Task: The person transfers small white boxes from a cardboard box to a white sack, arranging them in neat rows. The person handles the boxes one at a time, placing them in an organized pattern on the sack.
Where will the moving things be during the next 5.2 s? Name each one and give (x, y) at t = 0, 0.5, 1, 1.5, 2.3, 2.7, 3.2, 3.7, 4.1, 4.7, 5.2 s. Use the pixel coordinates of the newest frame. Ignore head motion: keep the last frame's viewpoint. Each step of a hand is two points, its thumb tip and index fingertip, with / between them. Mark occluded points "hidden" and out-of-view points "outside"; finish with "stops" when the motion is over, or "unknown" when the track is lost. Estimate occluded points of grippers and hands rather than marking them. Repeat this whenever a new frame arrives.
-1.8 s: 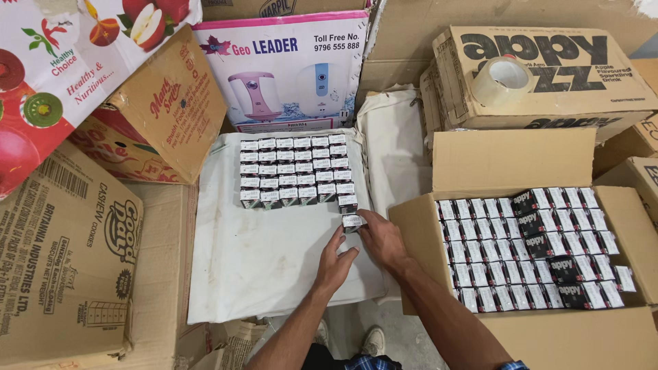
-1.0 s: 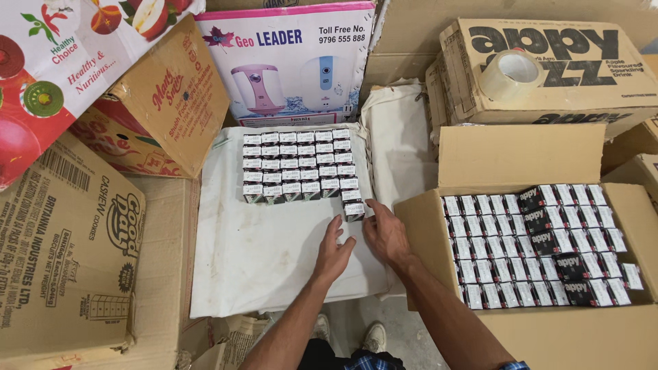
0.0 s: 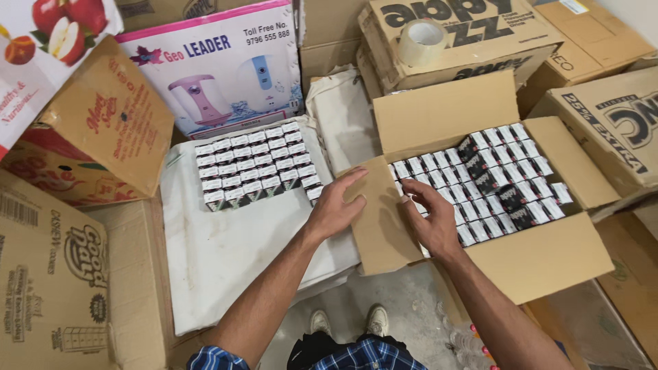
small white-topped black drink carton: (495, 178) (495, 178) (495, 178) (483, 182) (434, 179) (333, 181) (289, 187) stops
left hand: (359, 200)/(367, 171) (454, 194)/(466, 167) (490, 197)/(487, 183) (494, 196)/(480, 182) (432, 190)/(420, 160) (324, 193)/(319, 175) (275, 207)/(274, 191) (284, 206)/(283, 192) (289, 201)/(284, 181) (328, 186)/(331, 143) (449, 189)/(446, 150)
right hand: (404, 199)/(405, 185) (502, 200)/(504, 183) (509, 200)/(515, 180) (507, 203)/(499, 195) (448, 192)/(449, 163) (343, 194)/(341, 172) (298, 194)/(291, 180) (303, 195)/(294, 180) (292, 191)/(277, 159) (379, 189)/(377, 151) (484, 190)/(486, 160)

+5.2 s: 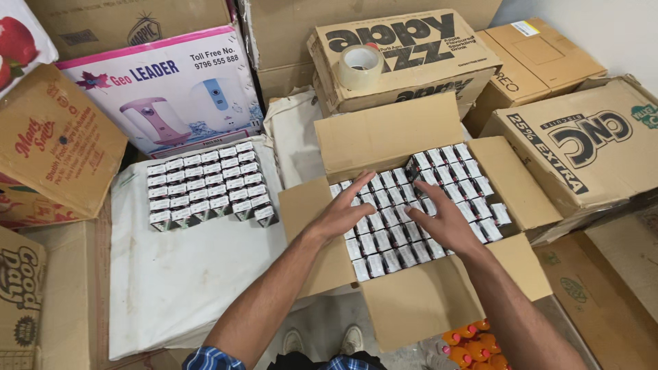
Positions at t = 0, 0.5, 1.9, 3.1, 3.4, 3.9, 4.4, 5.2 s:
small white-topped black drink carton: (428, 178) (428, 178) (348, 174) (241, 225) (242, 229) (247, 223) (244, 221) hidden
left hand: (372, 212)/(375, 172) (419, 196)/(409, 175) (345, 185)/(336, 161) (237, 231)/(236, 223) (238, 233)/(238, 227) (239, 226)/(238, 225) (230, 222)/(233, 220) (249, 204)/(255, 170)
right hand: (408, 212)/(415, 182) (431, 204)/(435, 181) (356, 187)/(359, 160) (245, 233)/(239, 214) (248, 233)/(240, 219) (253, 225)/(245, 212) (255, 225)/(245, 213) (280, 199)/(290, 172)

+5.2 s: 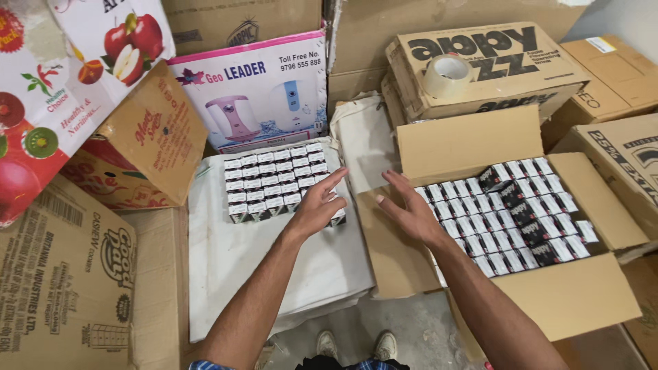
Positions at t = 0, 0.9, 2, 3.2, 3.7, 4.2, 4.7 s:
small white-topped black drink carton: (497, 174) (497, 174) (481, 178) (371, 202) (304, 218) (293, 216) (296, 212)
left hand: (343, 202)/(347, 169) (494, 196)/(487, 173) (494, 186)/(478, 174) (370, 212)/(360, 195) (295, 227)/(291, 214) (281, 215)/(279, 214) (281, 211)/(284, 213)
right hand: (376, 200)/(382, 174) (530, 197)/(534, 178) (506, 194)/(498, 179) (380, 220)/(378, 192) (317, 228)/(311, 207) (302, 221)/(296, 207) (302, 218)/(299, 207)

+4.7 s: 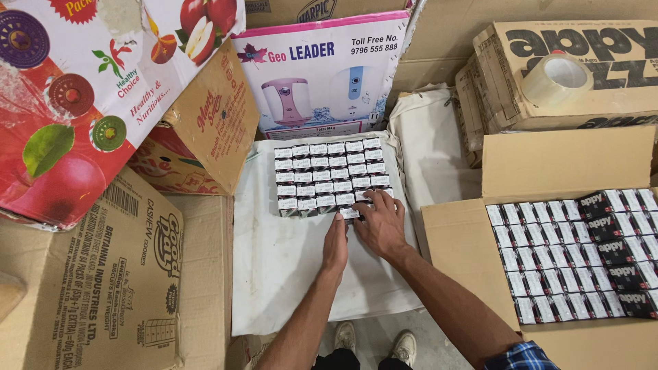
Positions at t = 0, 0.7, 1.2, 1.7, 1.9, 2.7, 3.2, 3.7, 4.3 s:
small white-topped black drink carton: (655, 303) (655, 303) (655, 303) (655, 303) (654, 302) (652, 301) (621, 304) (575, 267) (445, 236)
left hand: (339, 215)/(338, 213) (345, 218)/(345, 194) (439, 228)/(441, 183) (567, 261)/(575, 216) (614, 286)/(631, 249) outside/(657, 308) (644, 314)/(616, 306) (597, 284)/(580, 266) (453, 251)/(445, 226)
right hand: (358, 223)/(355, 210) (379, 232)/(370, 197) (471, 233)/(471, 194) (615, 273)/(621, 234) outside outside outside/(649, 315) (616, 309)/(608, 298) (464, 263)/(466, 226)

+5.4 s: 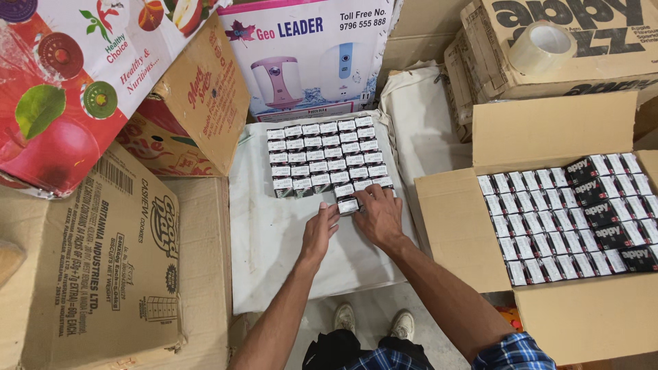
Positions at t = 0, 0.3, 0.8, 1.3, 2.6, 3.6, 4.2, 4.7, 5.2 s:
small white-topped black drink carton: outside outside outside outside hidden (610, 244) (618, 248) (527, 201) (374, 191)
left hand: (322, 203)/(335, 207) (318, 200)/(336, 204) (338, 206)/(336, 199) (360, 209)/(361, 160) (647, 245)/(642, 215) (611, 257)/(625, 235) (630, 243)/(614, 226) (537, 200)/(516, 187) (374, 191)/(360, 187)
right hand: (359, 215)/(355, 199) (359, 214)/(354, 198) (365, 217)/(356, 202) (406, 209)/(406, 163) outside (636, 259)/(617, 253) (643, 261)/(636, 231) (545, 218)/(548, 187) (390, 209)/(382, 179)

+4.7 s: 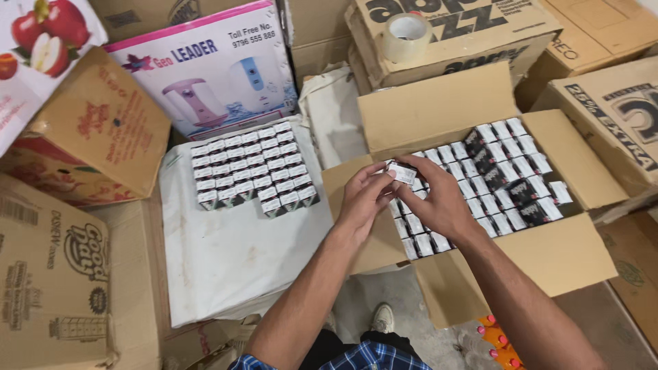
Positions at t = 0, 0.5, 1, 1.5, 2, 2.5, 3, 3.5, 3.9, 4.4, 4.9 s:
small white-topped black drink carton: (402, 175) (265, 189) (235, 197) (249, 201) stops
small white-topped black drink carton: (505, 173) (505, 173) (505, 173) (505, 173) (505, 173) (505, 173) (505, 173) (505, 173) (505, 173) (490, 175) (491, 167)
left hand: (395, 172)/(387, 164) (258, 187)/(256, 185) (227, 198)/(227, 200) (238, 205)/(240, 202) (241, 211)/(233, 204) (224, 208)/(217, 164) (313, 192)/(314, 147) (446, 190)/(460, 144) (496, 187)/(490, 152) (502, 190)/(488, 176) (488, 185)/(483, 160)
right hand: (398, 187)/(398, 159) (274, 201)/(265, 175) (245, 201)/(234, 186) (256, 206)/(248, 193) (257, 207)/(250, 193) (273, 184)/(270, 156) (370, 180)/(372, 147) (505, 187)/(518, 157) (518, 191)/(529, 169) (504, 196)/(501, 184) (512, 192)/(514, 179)

